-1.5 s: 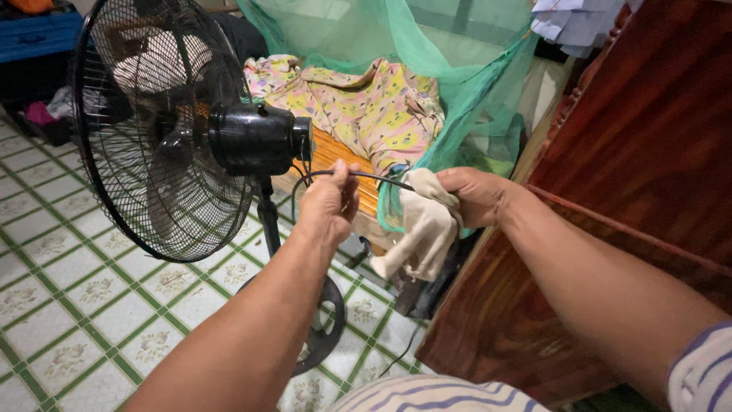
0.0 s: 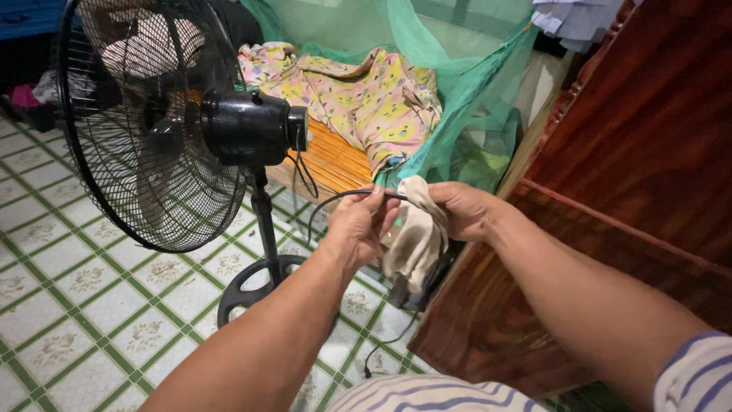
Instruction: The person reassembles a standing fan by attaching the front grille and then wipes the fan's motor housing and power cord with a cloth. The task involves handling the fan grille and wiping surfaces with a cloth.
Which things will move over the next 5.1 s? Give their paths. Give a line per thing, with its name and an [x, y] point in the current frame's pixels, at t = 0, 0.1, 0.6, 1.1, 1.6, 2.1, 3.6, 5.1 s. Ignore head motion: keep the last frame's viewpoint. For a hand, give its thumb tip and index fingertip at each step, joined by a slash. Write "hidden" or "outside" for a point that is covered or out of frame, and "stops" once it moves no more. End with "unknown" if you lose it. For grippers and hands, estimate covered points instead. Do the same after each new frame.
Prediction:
beige cleaning cloth: [416, 233] [416, 231] [410, 227] [415, 220] [395, 219] [408, 219] [403, 212] [409, 212]
black fan power cord: [368, 192] [365, 192] [361, 179] [364, 168] [363, 172] [362, 168] [366, 161] [348, 160]
left hand: [380, 186]/[377, 190] [371, 186]/[370, 190] [364, 174]/[364, 176] [341, 166]/[344, 168] [344, 169]/[346, 170] [335, 167]/[338, 168] [347, 155]/[348, 157] [302, 155]/[306, 156]
right hand: [416, 193]/[399, 197] [415, 197]/[399, 203] [409, 188]/[394, 189] [429, 147]/[405, 169] [415, 171]/[394, 179] [425, 167]/[405, 174] [411, 160]/[394, 170] [419, 168]/[403, 173]

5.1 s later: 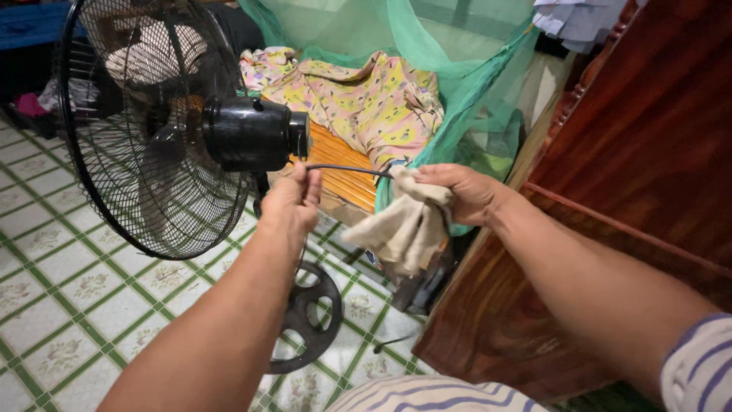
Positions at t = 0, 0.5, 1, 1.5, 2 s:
beige cleaning cloth: [408, 221] [404, 213] [396, 201] stops
black fan power cord: [347, 168] [350, 163] [354, 153] stops
left hand: [301, 164]/[305, 164] [306, 161]/[315, 166] [371, 147]/[374, 150] [340, 152]/[345, 156] [329, 151]/[335, 153]
right hand: [418, 176]/[402, 182] [410, 164]/[396, 174] [395, 150]/[376, 156] [395, 154]/[377, 156] [402, 157]/[386, 156]

